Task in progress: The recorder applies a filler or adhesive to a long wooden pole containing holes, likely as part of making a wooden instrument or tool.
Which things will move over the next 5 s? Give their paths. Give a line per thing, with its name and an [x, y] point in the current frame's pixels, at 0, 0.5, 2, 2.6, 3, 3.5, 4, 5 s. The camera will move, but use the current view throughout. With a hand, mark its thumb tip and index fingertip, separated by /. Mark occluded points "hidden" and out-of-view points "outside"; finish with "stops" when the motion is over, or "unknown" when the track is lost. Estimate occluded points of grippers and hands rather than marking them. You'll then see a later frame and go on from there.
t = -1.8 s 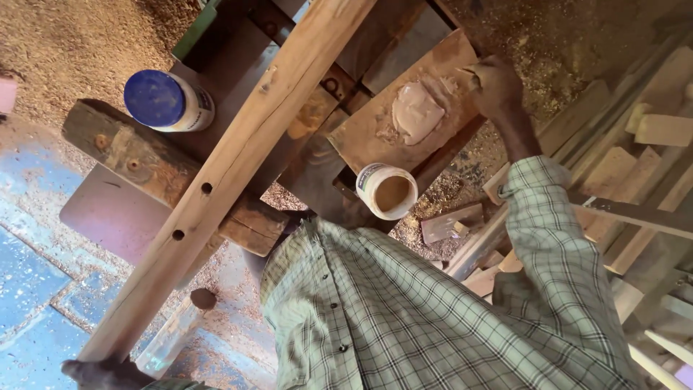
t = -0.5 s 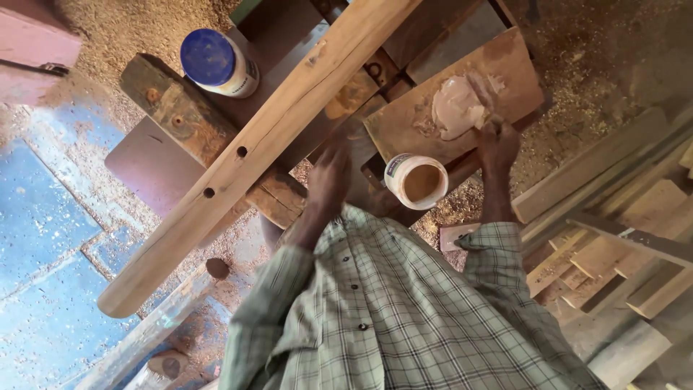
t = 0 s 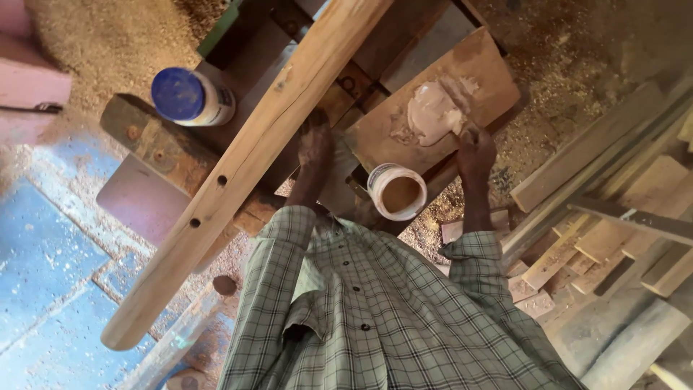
small flat putty scraper: [459, 124] [457, 126] [440, 108] [445, 139] [416, 119] [406, 140] [420, 137] [428, 134]
left hand: [325, 131]/[322, 113] [330, 132]/[333, 122] [154, 204]/[141, 201] [126, 251]/[117, 250] [136, 251]/[129, 249] [141, 252]/[137, 251] [142, 250]/[140, 250] [148, 256]/[145, 254]
right hand: [469, 135]/[464, 137] [468, 133]/[464, 133] [446, 122]/[441, 116] [448, 142]/[452, 146] [426, 139]/[419, 122] [419, 137]/[412, 128] [433, 132]/[435, 135] [428, 151]/[433, 136]

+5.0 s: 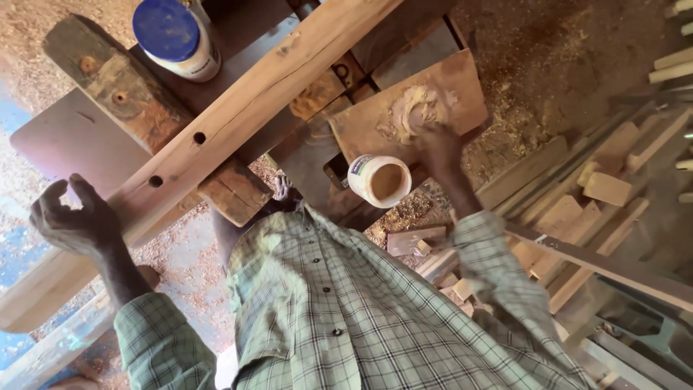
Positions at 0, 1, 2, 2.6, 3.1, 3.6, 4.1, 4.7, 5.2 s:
small flat putty scraper: [417, 120] [421, 117] [421, 122] [449, 97] [423, 111] [421, 127] [434, 120] [340, 49] [365, 39]
left hand: [75, 192]/[71, 189] [82, 190]/[77, 186] [85, 193]/[79, 190] [90, 194]/[85, 192] [84, 192]/[79, 189] [89, 192]/[83, 190] [103, 179]/[96, 181] [109, 181]/[101, 182] [116, 185]/[107, 185]
right hand: [414, 137]/[421, 123] [417, 127]/[416, 136] [419, 133]/[419, 118] [452, 103]/[453, 106] [428, 118]/[434, 122] [423, 135]/[428, 127] [437, 117]/[439, 111] [361, 68]/[347, 51] [382, 61]/[371, 43]

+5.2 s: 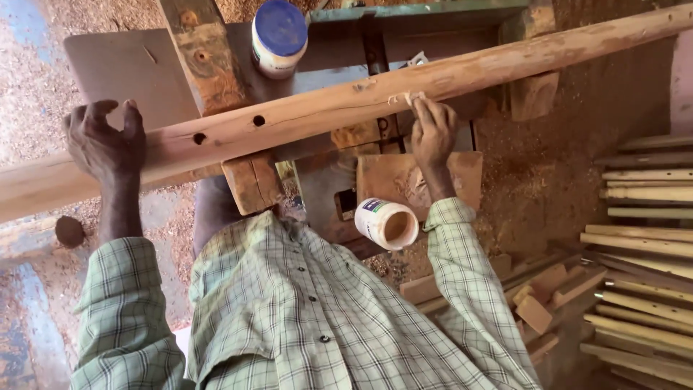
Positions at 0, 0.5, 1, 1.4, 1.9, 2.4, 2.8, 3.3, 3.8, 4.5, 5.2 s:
small flat putty scraper: [414, 100] [397, 107] [386, 107] [379, 109] [376, 113] [374, 116] [365, 110] [358, 116] [345, 115] [328, 123] [298, 121]
left hand: [128, 121]/[118, 116] [126, 121]/[118, 117] [132, 116]/[122, 113] [139, 116]/[127, 115] [140, 116]/[125, 116] [136, 116]/[125, 115] [140, 114]/[128, 111] [145, 110]/[130, 110] [150, 106]/[134, 105] [146, 106]/[130, 105] [142, 105]/[126, 103]
right hand: [419, 122]/[417, 104] [410, 126]/[406, 105] [395, 127]/[390, 107] [391, 129]/[383, 110] [386, 132]/[380, 111] [383, 135]/[374, 112] [376, 132]/[368, 111] [369, 136]/[358, 112] [360, 140]/[352, 116] [339, 136]/[328, 118] [315, 144]/[299, 121]

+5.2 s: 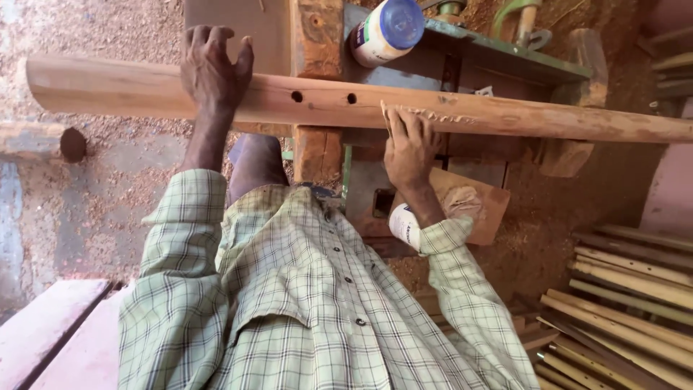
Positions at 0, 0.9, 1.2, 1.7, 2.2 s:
small flat putty scraper: [386, 112] [353, 113] [344, 114] [341, 117] [487, 126]
right hand: [392, 138]/[388, 111] [361, 146]/[357, 114] [353, 146]/[348, 115] [358, 146]/[351, 118] [492, 131]/[493, 121]

